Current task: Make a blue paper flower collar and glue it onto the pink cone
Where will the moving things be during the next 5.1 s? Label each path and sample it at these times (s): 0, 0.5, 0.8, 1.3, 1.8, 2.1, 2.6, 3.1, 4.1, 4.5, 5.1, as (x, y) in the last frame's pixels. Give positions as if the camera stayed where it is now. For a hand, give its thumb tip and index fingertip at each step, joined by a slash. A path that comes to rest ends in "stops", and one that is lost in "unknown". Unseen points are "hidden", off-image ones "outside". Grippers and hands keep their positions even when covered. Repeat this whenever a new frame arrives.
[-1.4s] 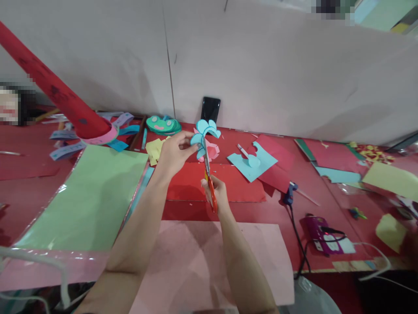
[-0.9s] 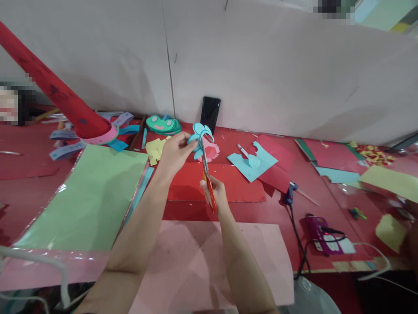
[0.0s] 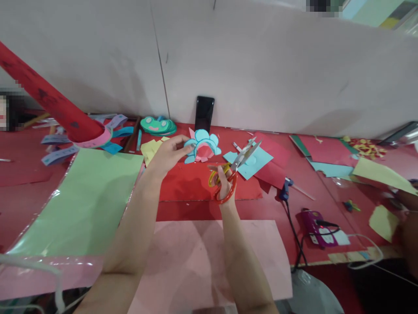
blue paper flower cutout: (202, 140) (210, 154) (208, 155) (205, 157) (215, 152) (216, 150) (216, 150) (186, 130) (213, 179) (219, 172) (223, 161)
scissors with red and yellow handles: (232, 168) (244, 171) (241, 171) (236, 168) (247, 173) (247, 173) (244, 172) (217, 171) (227, 166) (247, 169) (252, 172)
left hand: (196, 145)/(194, 148) (202, 162)/(202, 159) (204, 160)/(203, 159) (203, 158)/(201, 161) (204, 146)/(209, 151) (216, 167)/(217, 159) (221, 160)/(220, 160) (194, 139)/(194, 140) (216, 184)/(213, 187) (219, 177)/(220, 181) (215, 171)/(212, 174)
right hand: (220, 166)/(215, 173) (225, 166)/(228, 166) (221, 167)/(226, 167) (217, 168)/(221, 169) (228, 166)/(232, 166) (229, 166)/(233, 166) (224, 167)/(227, 166) (205, 170)/(208, 178) (219, 167)/(210, 173) (230, 166)/(233, 169) (234, 165)/(239, 170)

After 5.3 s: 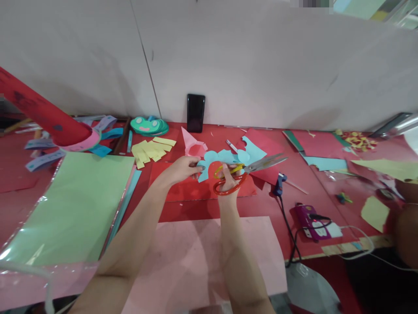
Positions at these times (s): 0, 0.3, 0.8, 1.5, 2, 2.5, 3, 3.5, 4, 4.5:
blue paper flower cutout: (214, 160) (211, 157) (182, 129) (179, 122) (188, 128) stops
scissors with red and yellow handles: (243, 171) (243, 171) (202, 171) (196, 173) (198, 174) stops
left hand: (205, 169)/(201, 173) (200, 167)/(197, 171) (176, 142)/(175, 148) (176, 138)/(175, 135) (182, 142)/(183, 139) (184, 144)/(187, 141) stops
right hand: (225, 164)/(230, 169) (230, 162)/(230, 167) (193, 171)/(195, 176) (187, 175)/(188, 181) (189, 175)/(189, 182) stops

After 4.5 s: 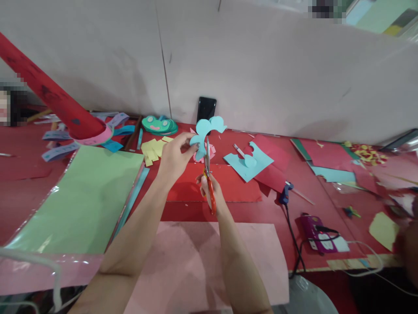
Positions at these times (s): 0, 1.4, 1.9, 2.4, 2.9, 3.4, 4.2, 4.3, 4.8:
blue paper flower cutout: (203, 131) (202, 131) (202, 131) (201, 131) (200, 130) (204, 139) (198, 138) (200, 139) (205, 144)
scissors with red and yellow handles: (208, 175) (208, 175) (207, 175) (208, 174) (219, 173) (240, 170) (230, 180) stops
left hand: (197, 145)/(199, 142) (195, 145)/(197, 139) (194, 145)/(196, 135) (196, 144)/(195, 134) (195, 142)/(193, 144) (197, 145)/(193, 145) (190, 140)/(189, 141) (189, 141)/(189, 142) (192, 147)/(191, 143)
right hand: (200, 176)/(198, 181) (199, 178)/(203, 187) (198, 178)/(204, 187) (200, 177)/(200, 185) (210, 170)/(217, 181) (231, 172)/(237, 169) (233, 156)/(234, 156) (228, 143)/(227, 143) (218, 149)/(217, 152)

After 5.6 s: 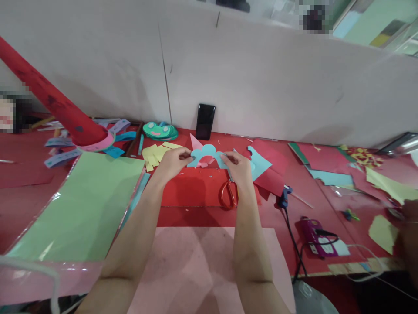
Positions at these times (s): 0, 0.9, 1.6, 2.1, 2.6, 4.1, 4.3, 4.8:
blue paper flower cutout: (208, 153) (200, 139) (197, 135) (197, 134) (201, 133) (210, 143) stops
scissors with red and yellow handles: (229, 186) (234, 183) (231, 181) (232, 179) (206, 178) (211, 181) stops
left hand: (198, 158)/(193, 160) (191, 150)/(186, 153) (186, 147)/(185, 149) (185, 147)/(184, 150) (190, 147)/(187, 149) (203, 155)/(202, 156) stops
right hand: (222, 155)/(219, 155) (237, 193)/(241, 189) (232, 194)/(238, 189) (233, 186)/(239, 184) (199, 176)/(207, 182) (201, 180)/(200, 186) stops

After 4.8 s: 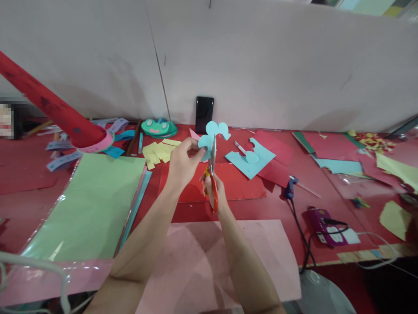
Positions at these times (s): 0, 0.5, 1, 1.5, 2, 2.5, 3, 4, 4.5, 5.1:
blue paper flower cutout: (211, 135) (210, 136) (209, 137) (213, 135) (214, 140) (213, 139) (213, 139) (216, 136) (213, 133) (181, 130)
left hand: (204, 149)/(202, 151) (204, 149)/(201, 151) (205, 149)/(202, 150) (207, 150)/(203, 152) (208, 152)/(203, 153) (205, 151)/(202, 152) (207, 152)/(204, 153) (211, 151)/(203, 153) (208, 148)/(201, 152) (181, 138)/(179, 138)
right hand: (204, 175)/(203, 182) (203, 175)/(203, 182) (203, 174)/(204, 183) (205, 175)/(201, 181) (206, 174)/(202, 181) (204, 174)/(202, 181) (206, 174)/(202, 181) (206, 174)/(204, 181) (209, 172)/(206, 181) (206, 174)/(211, 176)

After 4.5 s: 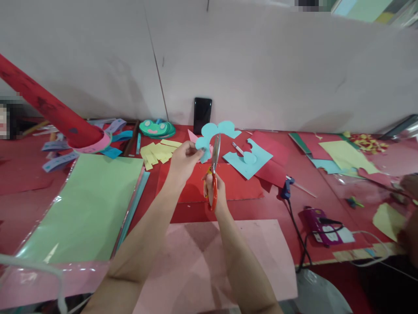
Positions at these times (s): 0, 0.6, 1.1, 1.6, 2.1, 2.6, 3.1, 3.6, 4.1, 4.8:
blue paper flower cutout: (211, 133) (179, 131) (181, 131) (198, 140) (204, 138) (206, 138) (205, 142) (204, 138) (204, 150) (206, 150)
scissors with red and yellow handles: (213, 174) (208, 169) (235, 170) (231, 183) stops
left hand: (206, 149)/(199, 152) (179, 139)/(177, 139) (179, 140)/(178, 142) (191, 147)/(189, 152) (189, 143)/(188, 145) (188, 146)/(187, 141) (189, 147)/(186, 143) (184, 140)/(183, 140) (186, 138)/(185, 140) (189, 141)/(187, 141)
right hand: (206, 172)/(204, 181) (204, 175)/(209, 177) (236, 175)/(237, 173) (224, 145)/(220, 144) (220, 146)/(218, 151) (219, 147)/(220, 151) (220, 149)/(222, 136) (220, 148)/(216, 150) (218, 149)/(221, 158) (220, 147)/(226, 159)

